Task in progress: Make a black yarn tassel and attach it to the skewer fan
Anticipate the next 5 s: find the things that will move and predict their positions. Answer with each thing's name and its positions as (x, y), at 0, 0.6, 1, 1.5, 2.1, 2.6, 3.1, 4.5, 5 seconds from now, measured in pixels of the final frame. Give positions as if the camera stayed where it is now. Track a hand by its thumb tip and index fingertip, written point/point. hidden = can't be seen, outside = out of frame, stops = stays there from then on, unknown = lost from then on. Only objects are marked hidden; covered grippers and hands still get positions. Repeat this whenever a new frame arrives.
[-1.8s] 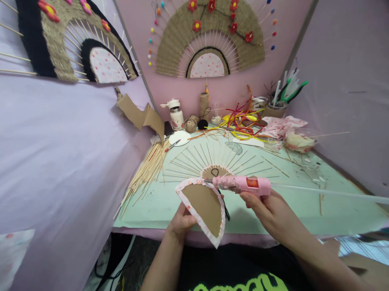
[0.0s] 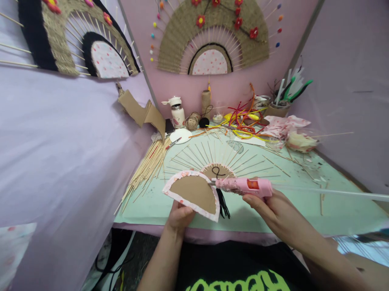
pink hot glue gun: (247, 186) (251, 192) (253, 198) (255, 197) (243, 200) (236, 201) (243, 201) (254, 200) (243, 196)
cardboard semicircle covered in dotted fabric: (194, 192) (192, 190) (190, 186) (189, 186) (198, 190) (199, 191) (198, 190) (196, 189) (203, 197)
left hand: (190, 205)/(194, 177) (193, 203)/(188, 171) (193, 201)/(189, 174) (192, 198)/(187, 173) (204, 210)/(192, 172) (209, 217)/(198, 173) (205, 212)/(195, 173) (200, 205)/(192, 173) (207, 218)/(198, 173)
right hand: (242, 192)/(233, 194) (246, 199)/(243, 208) (248, 209)/(243, 216) (249, 207)/(238, 204) (239, 213)/(225, 203) (230, 212)/(218, 205) (236, 213)/(223, 202) (250, 211)/(244, 212) (238, 206)/(224, 193)

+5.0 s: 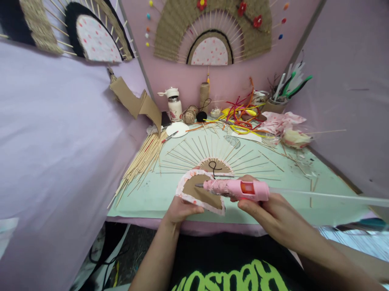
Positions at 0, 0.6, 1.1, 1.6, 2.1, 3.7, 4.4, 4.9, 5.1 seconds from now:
pink hot glue gun: (241, 189) (239, 185) (250, 183) (249, 187) (251, 193) (323, 168) (305, 172) (310, 177) (310, 177)
cardboard semicircle covered in dotted fabric: (200, 191) (201, 192) (199, 191) (198, 190) (193, 185) (190, 169) (217, 152) (219, 160) (219, 162)
left hand: (203, 211)/(195, 167) (204, 214)/(198, 168) (201, 212)/(194, 169) (199, 208)/(193, 169) (197, 203)/(190, 167) (193, 184)/(187, 155) (217, 163)/(214, 142) (213, 169)/(215, 153) (213, 171)/(216, 155)
right hand: (235, 200)/(221, 187) (233, 194)/(219, 187) (245, 191)/(239, 196) (245, 194)/(246, 205) (249, 203)/(254, 213) (324, 168)/(313, 170) (312, 175)/(316, 164) (224, 171)/(224, 151) (225, 171)/(223, 151)

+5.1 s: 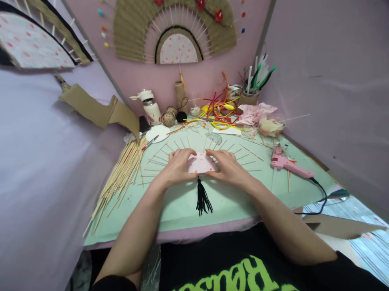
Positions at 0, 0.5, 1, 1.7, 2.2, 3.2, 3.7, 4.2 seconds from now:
left hand: (196, 173)/(197, 157) (186, 169)/(183, 146) (187, 178)/(187, 159) (188, 177)/(188, 159) (183, 171)/(187, 159) (188, 177)/(188, 160) stops
right hand: (207, 171)/(204, 151) (209, 171)/(206, 150) (208, 172)/(206, 154) (209, 173)/(206, 154) (208, 173)/(205, 155) (208, 173)/(205, 155) (209, 173)/(204, 156) (224, 172)/(215, 157)

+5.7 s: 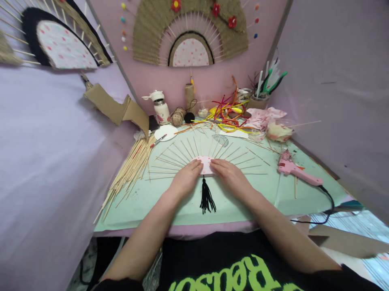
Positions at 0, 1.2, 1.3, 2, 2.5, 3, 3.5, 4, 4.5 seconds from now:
cardboard semicircle covered in dotted fabric: (205, 165) (205, 167) (205, 166) (198, 167) (199, 154) (196, 138) (199, 143) (186, 144) (208, 150)
skewer fan with black tassel: (205, 154) (205, 154) (205, 154) (198, 156) (198, 139) (196, 123) (198, 130) (182, 135) (211, 147)
left hand: (200, 170)/(204, 164) (200, 173)/(205, 168) (200, 173)/(204, 168) (194, 190)/(189, 183) (189, 156)/(190, 153) (180, 144)/(182, 139) (183, 146)/(184, 137) (188, 148)/(183, 139) (206, 156)/(205, 142)
right hand: (215, 169)/(208, 166) (213, 171)/(207, 170) (213, 172)/(207, 170) (209, 176)/(202, 153) (214, 164)/(207, 145) (212, 134)/(207, 131) (216, 139)/(211, 136) (211, 139)/(207, 140) (217, 138)/(207, 129)

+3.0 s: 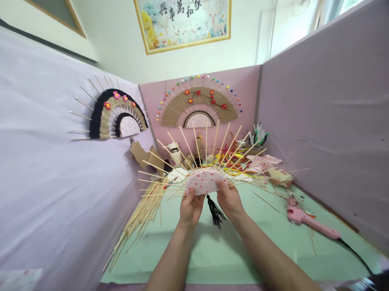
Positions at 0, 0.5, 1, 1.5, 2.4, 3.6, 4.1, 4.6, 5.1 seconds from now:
cardboard semicircle covered in dotted fabric: (205, 181) (208, 185) (198, 185) (216, 191) (211, 196) (210, 199) (199, 193) (201, 195) (208, 180)
skewer fan with black tassel: (205, 168) (207, 173) (194, 177) (220, 189) (212, 197) (208, 200) (190, 184) (195, 182) (207, 169)
left hand: (193, 185)/(195, 181) (196, 187)/(196, 180) (200, 189)/(196, 182) (214, 197)/(212, 185) (209, 187)/(205, 177) (204, 188)/(208, 179) (190, 182)/(202, 180) unknown
right hand: (217, 178)/(214, 176) (221, 182)/(217, 179) (218, 182)/(215, 183) (222, 182)/(214, 173) (212, 189)/(208, 178) (211, 189)/(210, 178) (213, 185)/(217, 181) (215, 184)/(217, 190) (221, 180)/(223, 189)

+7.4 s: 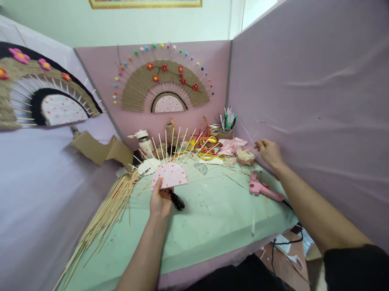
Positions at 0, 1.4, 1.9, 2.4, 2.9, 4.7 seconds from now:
cardboard semicircle covered in dotted fabric: (170, 176) (169, 178) (171, 200) stops
skewer fan with black tassel: (169, 164) (168, 167) (172, 189) stops
single wooden skewer: (253, 149) (264, 144) (258, 143) (253, 143) (249, 142) (306, 196)
left hand: (162, 179)/(161, 175) (163, 180)/(162, 178) (161, 203)/(163, 199) (165, 202)/(166, 195) (167, 202)/(169, 197) (166, 204)/(167, 200)
right hand: (257, 142)/(254, 146) (279, 144)/(277, 147) unknown

